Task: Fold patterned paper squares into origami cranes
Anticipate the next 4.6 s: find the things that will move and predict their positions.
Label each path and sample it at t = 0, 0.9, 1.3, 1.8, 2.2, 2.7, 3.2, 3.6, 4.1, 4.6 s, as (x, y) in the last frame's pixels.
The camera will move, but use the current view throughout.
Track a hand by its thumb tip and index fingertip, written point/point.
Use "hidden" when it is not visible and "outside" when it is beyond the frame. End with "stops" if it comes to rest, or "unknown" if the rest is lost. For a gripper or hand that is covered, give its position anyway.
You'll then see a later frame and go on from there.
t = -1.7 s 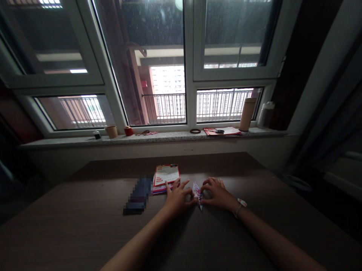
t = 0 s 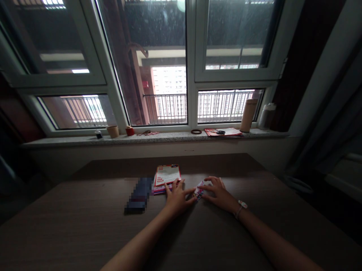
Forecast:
right hand: (202, 197)/(198, 188) (203, 192)/(201, 182) (203, 192)/(201, 182) (204, 193)/(205, 188) (203, 197)/(199, 194) (202, 199)/(200, 196) stops

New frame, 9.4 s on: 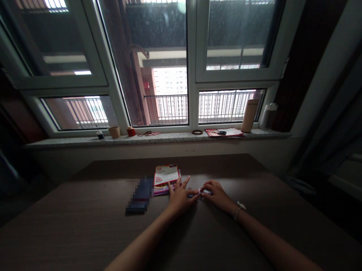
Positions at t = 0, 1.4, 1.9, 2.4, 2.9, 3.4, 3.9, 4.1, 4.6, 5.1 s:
left hand: (198, 197)/(199, 192) (194, 197)/(197, 193) (195, 197)/(197, 190) (197, 197)/(196, 188) (195, 196)/(194, 188) (192, 194)/(192, 188) (191, 194)/(190, 189) (191, 194)/(191, 188) (196, 198)/(200, 191) (199, 199)/(199, 192)

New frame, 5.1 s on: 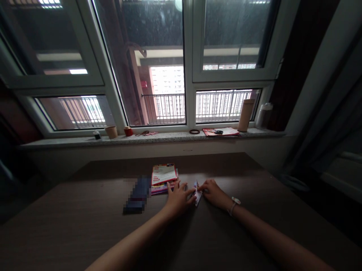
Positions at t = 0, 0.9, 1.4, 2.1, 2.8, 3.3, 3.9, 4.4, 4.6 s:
right hand: (204, 193)/(197, 191) (201, 199)/(198, 199) (201, 200)/(199, 200) (199, 196)/(198, 196) (198, 195)/(199, 196) (200, 196)/(202, 196) (199, 194)/(201, 195) stops

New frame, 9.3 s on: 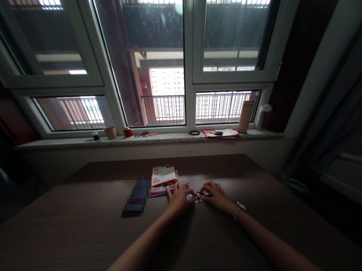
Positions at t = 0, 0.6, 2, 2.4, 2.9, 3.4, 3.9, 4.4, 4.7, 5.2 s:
left hand: (196, 199)/(195, 196) (193, 199)/(195, 196) (196, 200)/(195, 197) (193, 200)/(195, 196) (191, 200)/(194, 196) (192, 200)/(192, 192) (190, 200)/(191, 194) (190, 198)/(191, 188) (191, 198)/(194, 193) (192, 201)/(194, 197)
right hand: (202, 198)/(200, 193) (205, 198)/(201, 193) (201, 198)/(201, 193) (204, 198)/(201, 193) (205, 199)/(201, 193) (206, 198)/(201, 193) (204, 194)/(202, 191) (206, 189)/(203, 189) (206, 194)/(201, 192) (203, 198)/(200, 195)

